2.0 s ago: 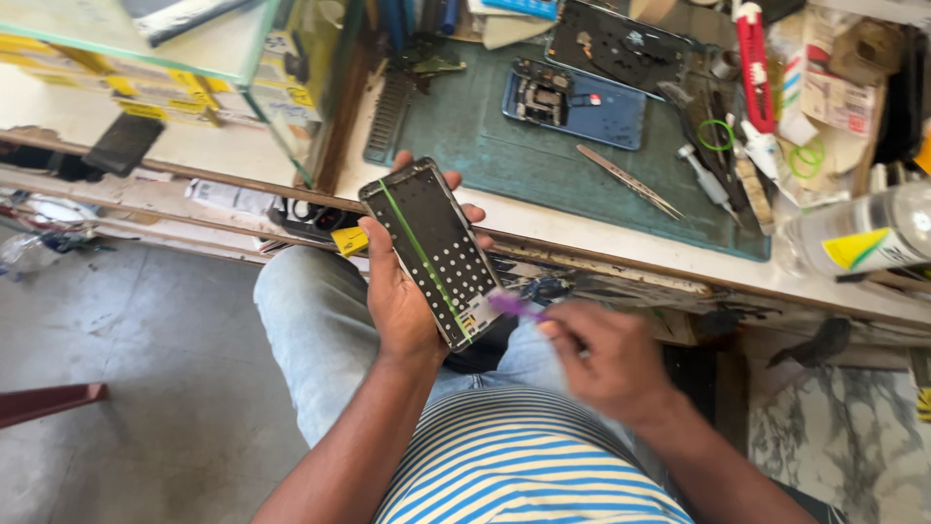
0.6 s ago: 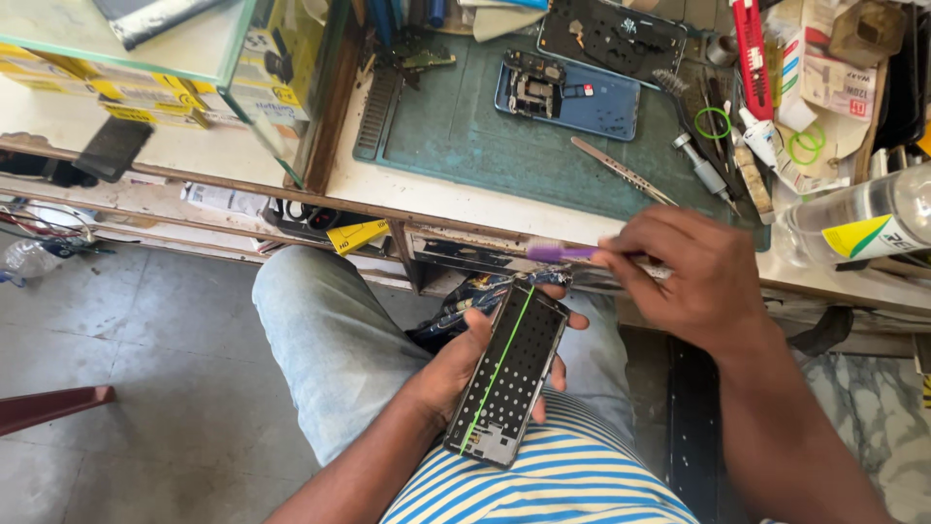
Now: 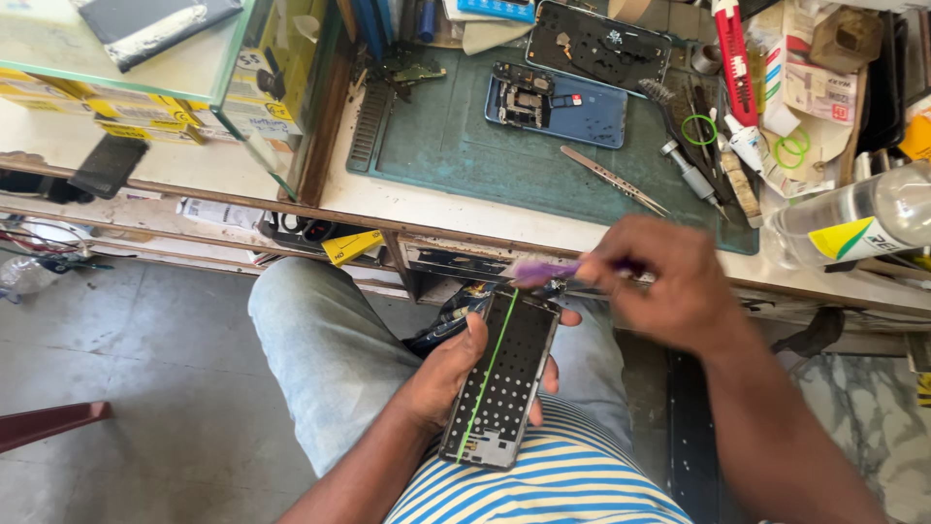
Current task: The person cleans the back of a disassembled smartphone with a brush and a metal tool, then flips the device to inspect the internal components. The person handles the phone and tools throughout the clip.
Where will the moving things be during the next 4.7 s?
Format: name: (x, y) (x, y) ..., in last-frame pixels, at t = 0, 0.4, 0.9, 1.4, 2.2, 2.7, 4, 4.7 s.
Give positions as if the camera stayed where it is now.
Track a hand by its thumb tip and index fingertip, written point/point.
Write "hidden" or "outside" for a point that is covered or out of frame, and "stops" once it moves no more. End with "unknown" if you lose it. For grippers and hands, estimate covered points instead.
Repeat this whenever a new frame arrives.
black phone frame with green rubber band: (500, 377) (496, 380) (493, 370) (493, 374) (485, 382) (485, 383) (454, 395) (476, 311)
purple toothbrush: (576, 269) (551, 278) (580, 248) (557, 283) (537, 292) (538, 292) (677, 149) (713, 117)
left hand: (472, 307)/(558, 315) (460, 303)/(566, 313) (445, 305)/(530, 274) (470, 289)/(546, 309) (474, 279)/(541, 309) (471, 282)/(545, 326) (408, 306)/(488, 275) (382, 246)/(477, 202)
right hand: (570, 272)/(585, 267) (573, 282)/(578, 272) (559, 288)/(566, 240) (528, 295)/(507, 278) (517, 316)/(500, 292) (516, 317)/(502, 292) (660, 175)/(678, 132) (504, 367)/(538, 236)

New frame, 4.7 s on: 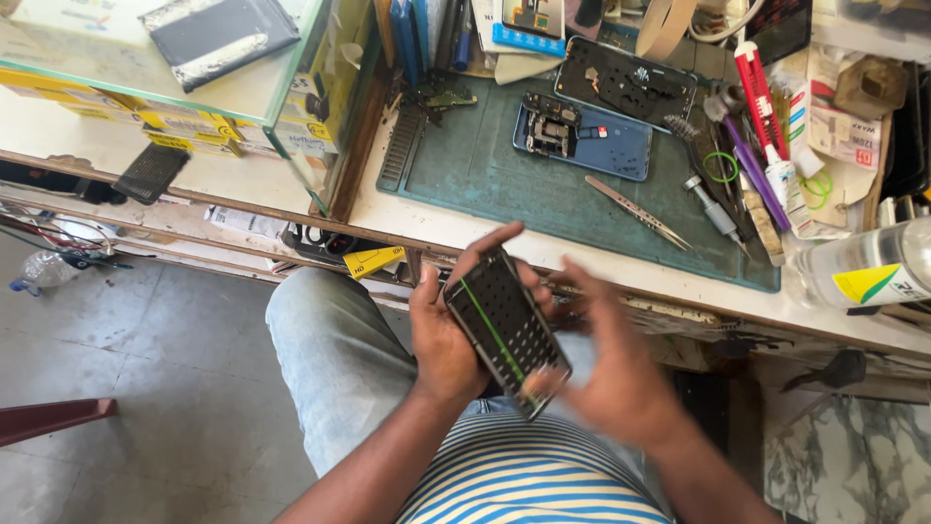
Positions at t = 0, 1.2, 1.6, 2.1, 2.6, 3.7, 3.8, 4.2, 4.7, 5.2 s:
black phone frame with green rubber band: (506, 330) (550, 305) (552, 307) (547, 310) (554, 313) (558, 305) (559, 303) (557, 306) (544, 312) (542, 313)
left hand: (424, 260)/(515, 227) (481, 292)/(483, 274) (484, 290)/(486, 275) (486, 287)/(482, 282) (488, 284)/(484, 279) (475, 280)/(494, 274) (480, 281)/(495, 271) (501, 300)/(506, 289) (471, 281)/(476, 278) (478, 286)/(492, 284)
right hand: (529, 388)/(570, 264) (529, 364)/(590, 267) (532, 363)/(592, 267) (530, 365)/(586, 270) (540, 360)/(596, 274) (535, 357)/(602, 265) (538, 356)/(604, 265) (531, 358)/(588, 268) (532, 354)/(591, 277) (523, 378)/(561, 275)

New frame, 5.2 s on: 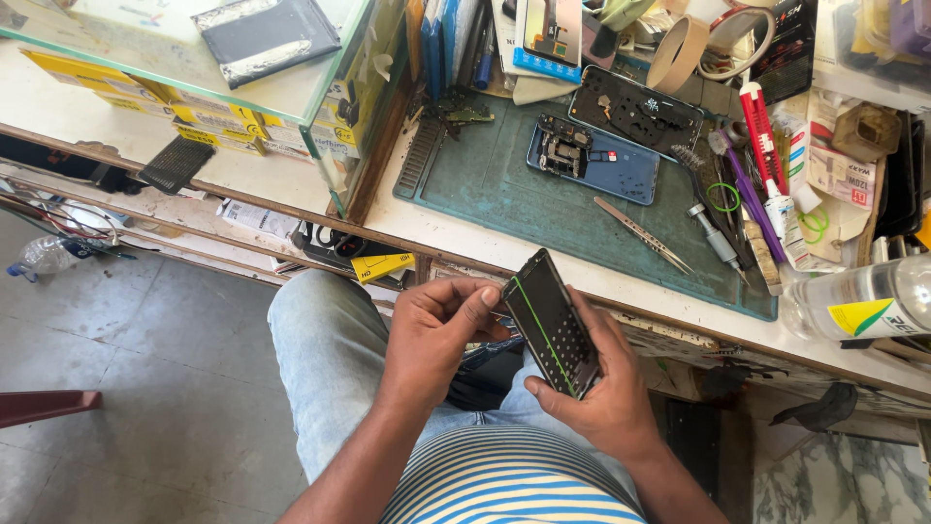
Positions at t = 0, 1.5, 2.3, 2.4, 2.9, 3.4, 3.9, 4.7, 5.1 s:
black phone frame with green rubber band: (551, 323) (540, 305) (554, 314) (555, 317) (594, 306) (616, 266) (595, 260) (609, 235) (545, 254)
black plastic stool: hidden (479, 386) (479, 386) (479, 386) (479, 386) (479, 386) (479, 386) (514, 513) (510, 467)
left hand: (492, 293)/(504, 293) (473, 296)/(472, 298) (488, 305)/(488, 315) (491, 314)/(490, 324) (472, 345)/(470, 341) (457, 351)/(451, 341) (445, 305)/(433, 315) (525, 516)/(496, 471) (500, 421)/(483, 393)
right hand: (529, 388)/(571, 288) (526, 341)/(583, 272) (540, 351)/(595, 283) (543, 354)/(595, 285) (568, 351)/(624, 280) (581, 322)/(651, 250) (573, 318)/(636, 236) (592, 287)/(619, 203) (541, 309)/(540, 251)

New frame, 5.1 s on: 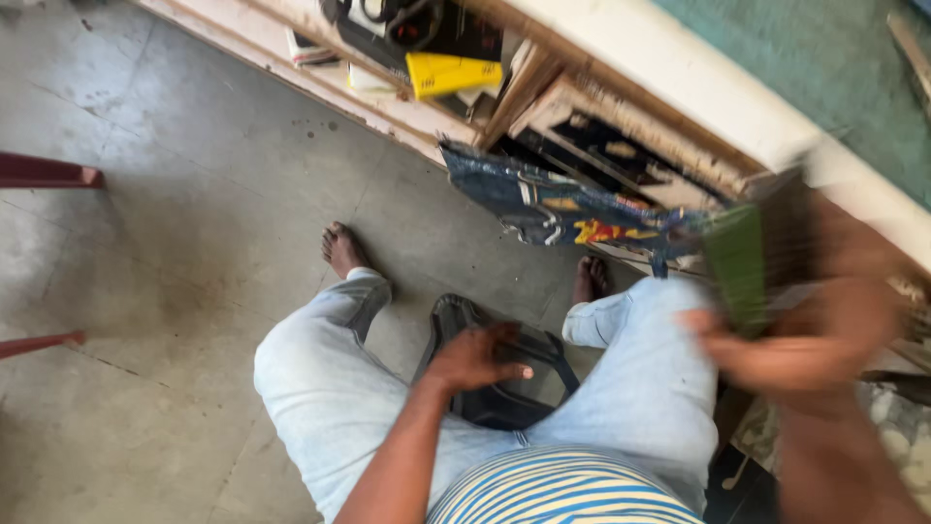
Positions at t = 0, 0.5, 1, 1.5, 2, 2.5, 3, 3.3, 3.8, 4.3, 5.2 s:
black phone frame with green rubber band: (756, 247) (400, 318) (355, 316) (385, 437) (367, 488) (399, 465) (451, 484) outside outside outside (853, 411)
black plastic stool: (492, 376) (543, 403) (543, 403) (543, 403) (543, 403) (543, 403) (543, 403) (543, 403) hidden hidden hidden
left hand: (525, 376)/(512, 326) (413, 327)/(404, 284) (391, 332)/(362, 275) (364, 264)/(344, 251) (337, 235)/(332, 238) (337, 237)/(326, 236) (493, 485)/(441, 404) outside/(585, 496) outside outside outside/(913, 149)
right hand: (691, 319)/(753, 239) (448, 381)/(457, 276) (564, 259)/(562, 234) (562, 259)/(566, 248) (558, 232)/(566, 226) (553, 224)/(557, 222) (596, 349)/(592, 346) outside outside outside (789, 291)/(825, 222)

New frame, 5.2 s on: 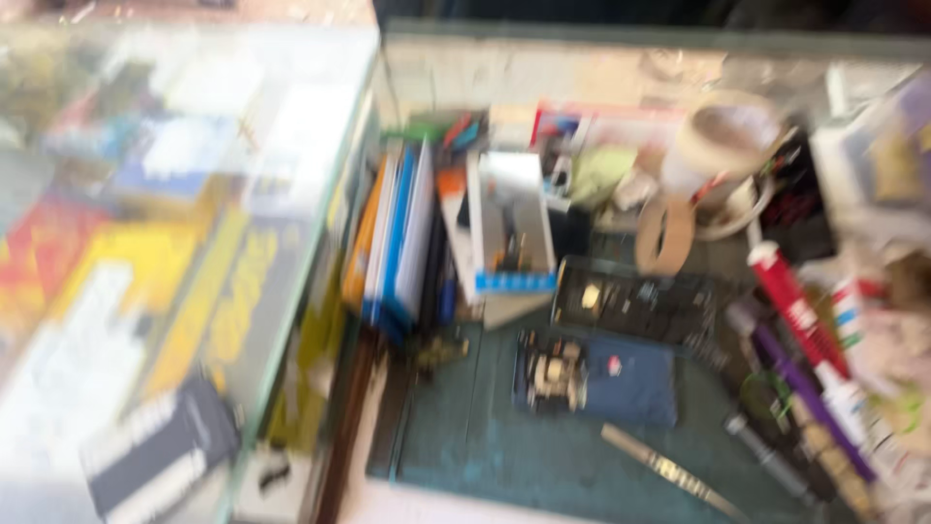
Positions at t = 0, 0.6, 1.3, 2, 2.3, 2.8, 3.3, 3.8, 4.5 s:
black phone frame with green rubber band: outside (539, 516) outside outside outside outside outside outside outside
metal tweezers: (668, 470) (668, 470) (668, 470) (668, 470) (668, 470) (668, 470) (653, 481) outside outside
left hand: (499, 465)/(476, 439) (490, 490)/(476, 458) outside outside outside outside outside outside outside
right hand: (530, 519)/(512, 467) outside/(561, 480) outside outside outside outside outside/(631, 494) outside outside

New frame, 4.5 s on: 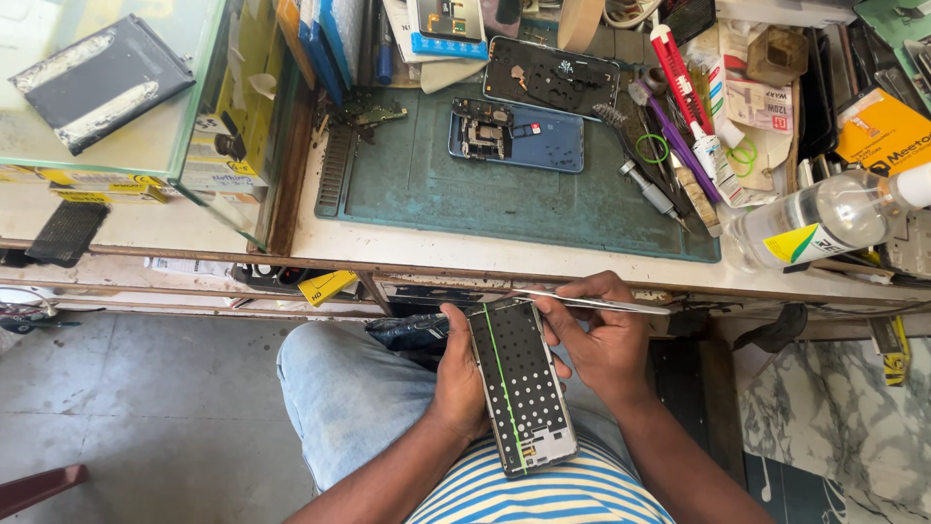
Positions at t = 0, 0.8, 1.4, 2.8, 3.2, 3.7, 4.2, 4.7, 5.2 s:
black phone frame with green rubber band: (521, 387) (515, 390) (500, 411) (498, 417) (499, 415) (494, 413) stops
metal tweezers: (594, 303) (602, 303) (578, 324) (565, 337) (569, 335) (574, 331) (570, 333) (565, 347) (565, 352)
left hand: (441, 298)/(550, 329) (421, 308)/(544, 317) (438, 303)/(553, 334) (439, 301)/(551, 352) (441, 304)/(551, 358) (428, 307)/(550, 300) (425, 306)/(547, 295) stops
right hand: (545, 305)/(561, 293) (559, 305)/(574, 292) (528, 335)/(538, 319) (513, 344)/(530, 336) (518, 341)/(528, 330) (514, 329)/(532, 319) (512, 332)/(530, 319) (510, 352)/(525, 344) (507, 354)/(525, 346)

